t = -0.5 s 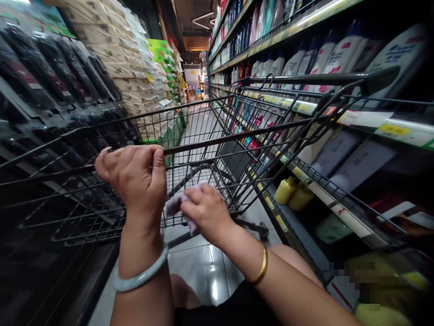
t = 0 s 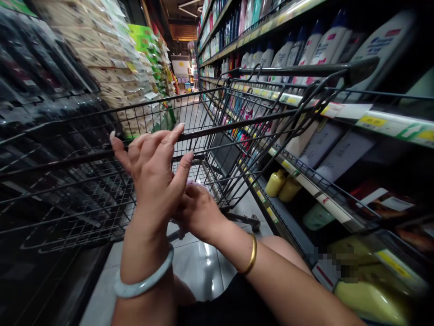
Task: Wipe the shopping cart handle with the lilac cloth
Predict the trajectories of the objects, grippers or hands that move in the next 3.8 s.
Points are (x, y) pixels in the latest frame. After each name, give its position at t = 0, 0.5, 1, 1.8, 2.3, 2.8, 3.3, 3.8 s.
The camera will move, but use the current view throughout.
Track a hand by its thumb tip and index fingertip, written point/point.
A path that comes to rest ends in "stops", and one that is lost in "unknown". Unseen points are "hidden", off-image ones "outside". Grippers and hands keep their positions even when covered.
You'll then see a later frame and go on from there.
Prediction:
lilac cloth: (188, 201) (192, 199) (197, 192) (202, 178) (202, 177) (205, 175) (207, 167) (253, 140)
left hand: (192, 154)/(186, 127) (192, 153)/(180, 123) (182, 149)/(183, 132) (190, 150)/(184, 133) (188, 149)/(182, 131) (189, 150)/(184, 130) (186, 138)/(183, 128) (183, 134)/(183, 143)
right hand: (170, 208)/(168, 206) (186, 197)/(181, 195) (198, 185)/(193, 184) (203, 176)/(201, 174) (204, 176)/(199, 173) (205, 174)/(201, 171) (208, 167)/(204, 163) (252, 140)/(250, 135)

